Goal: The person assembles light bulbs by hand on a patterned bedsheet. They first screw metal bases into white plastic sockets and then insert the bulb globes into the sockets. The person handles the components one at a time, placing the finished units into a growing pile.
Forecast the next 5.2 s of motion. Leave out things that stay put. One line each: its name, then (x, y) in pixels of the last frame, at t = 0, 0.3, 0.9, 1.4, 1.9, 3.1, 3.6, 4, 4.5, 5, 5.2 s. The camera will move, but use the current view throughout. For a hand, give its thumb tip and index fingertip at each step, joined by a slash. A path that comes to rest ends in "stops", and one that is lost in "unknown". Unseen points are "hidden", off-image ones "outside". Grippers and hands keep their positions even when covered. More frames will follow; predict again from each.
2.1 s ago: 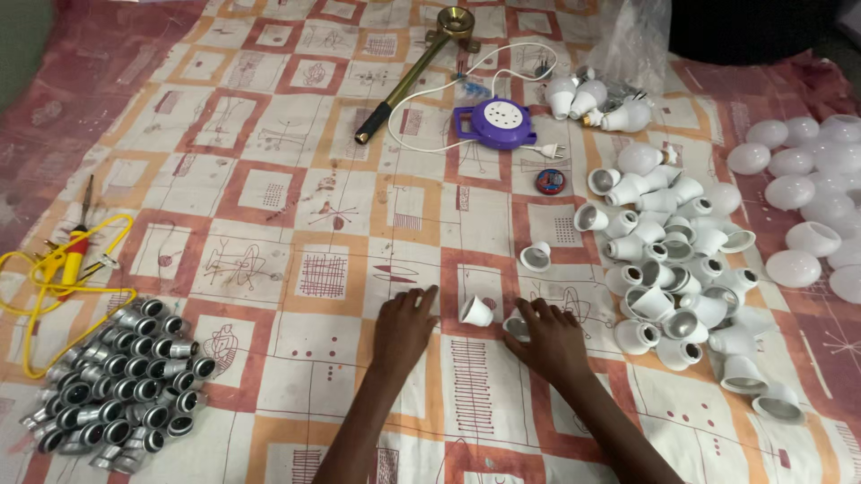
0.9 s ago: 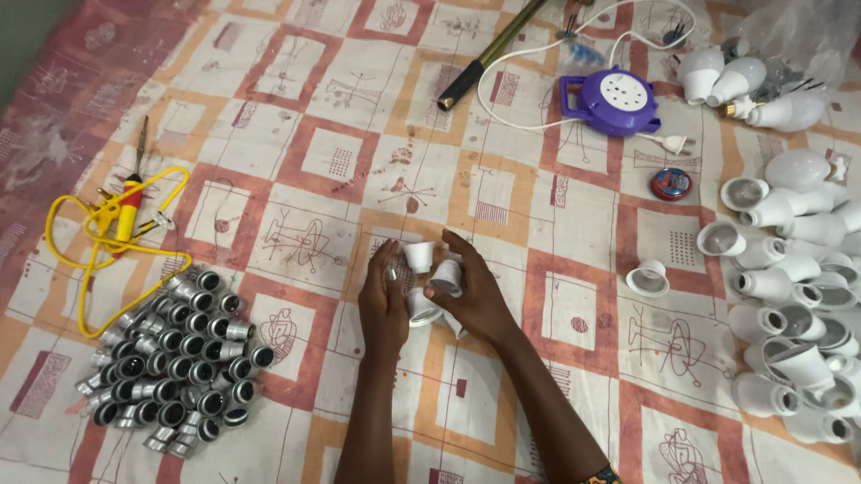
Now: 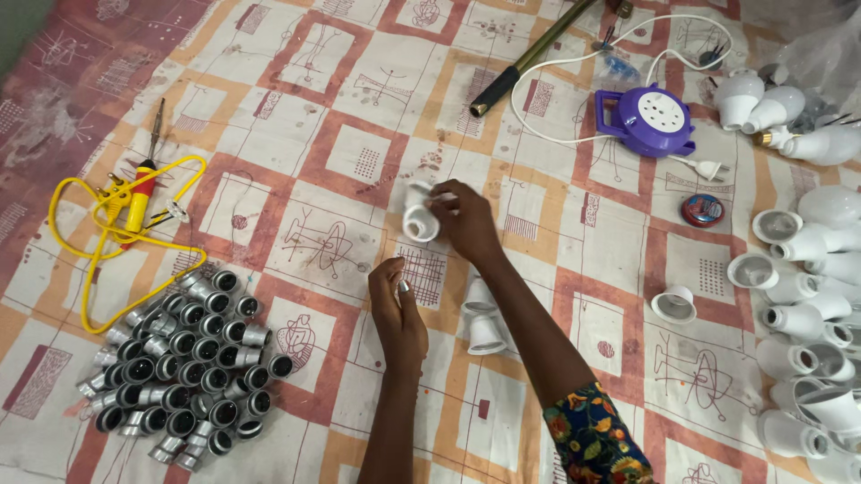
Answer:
white plastic socket: (418, 196) (379, 210) stops
white plastic socket: (420, 225) (389, 239) stops
white plastic socket: (479, 296) (479, 296) (463, 235) (407, 196) (416, 176) (407, 189) stops
white plastic socket: (486, 336) (486, 336) (454, 262) (416, 232) (446, 212) (423, 247) stops
left hand: (402, 283)/(401, 263) (396, 284)/(385, 254) (395, 280)/(389, 257) (395, 280)/(377, 255) (378, 285)/(342, 265) (376, 295)/(349, 270) (295, 397)/(292, 365) (269, 390)/(281, 357) (292, 319)/(271, 295) (323, 298)/(301, 263) (412, 290)/(386, 245)
right hand: (430, 205)/(435, 195) (440, 247)/(436, 213) (457, 271)/(463, 209) (444, 209)/(422, 161) (382, 230)/(380, 214) outside outside outside (696, 483)/(696, 476) outside outside

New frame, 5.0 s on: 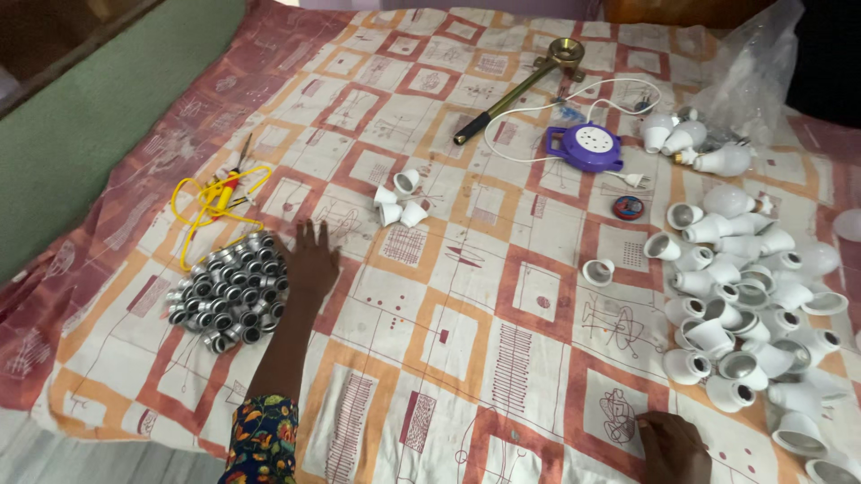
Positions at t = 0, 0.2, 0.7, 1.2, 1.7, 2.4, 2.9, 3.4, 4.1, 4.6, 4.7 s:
white plastic socket: (597, 272) (597, 272) (597, 272) (549, 256) (462, 203) (412, 177) (411, 186) stops
white plastic socket: hidden hidden hidden hidden hidden hidden hidden hidden hidden (500, 317) (488, 300)
white plastic socket: hidden hidden hidden hidden hidden hidden hidden (680, 350) (655, 305) (526, 310) (534, 308)
left hand: (335, 249)/(322, 222) (399, 248)/(380, 212) (558, 272)/(558, 233) (551, 267)/(553, 242) (469, 235)/(471, 208) (432, 203)/(433, 183) (459, 287)/(456, 260) (461, 295)/(457, 265) (476, 296)/(470, 263) (498, 334)/(502, 294) (489, 316)/(489, 279)
right hand: (642, 424)/(644, 418) (643, 427)/(644, 423) (643, 425)/(644, 419) (649, 424)/(650, 419) (649, 426)/(648, 418) (644, 419)/(644, 414) (605, 392)/(608, 381) (471, 333)/(478, 308) (637, 308)/(657, 286) (520, 311)/(523, 300) (524, 314)/(532, 298)

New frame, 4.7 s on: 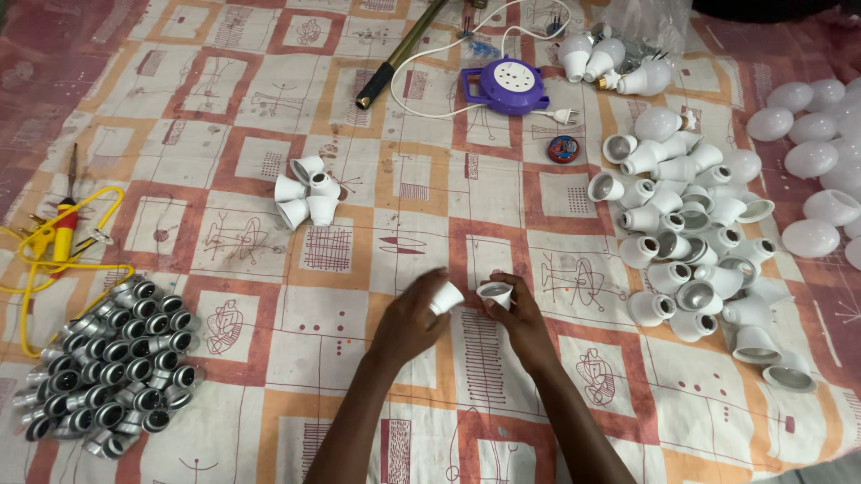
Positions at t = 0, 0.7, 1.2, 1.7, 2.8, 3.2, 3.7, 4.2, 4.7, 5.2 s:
white plastic socket: (445, 297) (339, 260) (340, 262) (329, 261) (365, 259) (368, 259) (376, 263) (431, 304) (433, 297) (319, 270)
white plastic socket: (495, 293) (483, 302) (474, 310) (490, 308) (478, 305) (478, 302) (472, 305) (467, 306) (447, 294) (320, 244)
left hand: (449, 314)/(441, 274) (349, 272)/(329, 245) (353, 273)/(328, 256) (339, 274)/(324, 246) (370, 277)/(357, 264) (378, 277)/(363, 268) (381, 281)/(367, 261) (449, 325)/(440, 278) (440, 317)/(440, 305) (339, 270)/(306, 239)
right hand: (487, 303)/(490, 281) (476, 318)/(485, 289) (470, 326)/(474, 296) (482, 323)/(493, 289) (469, 326)/(490, 313) (467, 326)/(484, 317) (465, 327)/(485, 307) (460, 326)/(480, 292) (461, 326)/(479, 289) (461, 325)/(470, 298)

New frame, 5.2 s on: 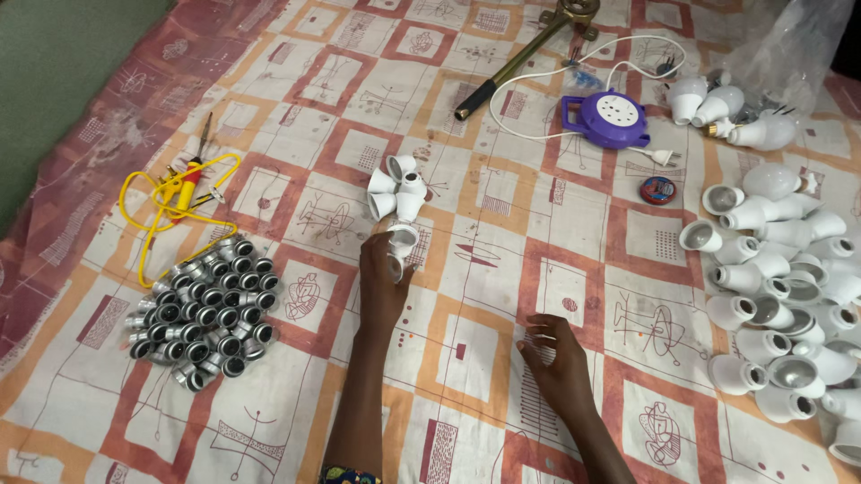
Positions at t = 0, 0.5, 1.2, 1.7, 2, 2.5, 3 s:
white plastic socket: (396, 263) (406, 267) (389, 242) (405, 245) (426, 230) (424, 241) (427, 222)
white plastic socket: (402, 239) (433, 278) (443, 193) (427, 186) stops
left hand: (413, 267)/(391, 233) (426, 279)/(393, 234) (401, 251)/(378, 232) (411, 260)/(389, 230) (410, 265)/(396, 235) (409, 260)/(403, 241) (409, 260)/(405, 244)
right hand: (521, 345)/(534, 320) (426, 304)/(432, 260) (443, 200)/(456, 184) (416, 257)/(418, 230) (442, 235)/(445, 219) (426, 241)/(436, 229) (430, 230)/(434, 209)

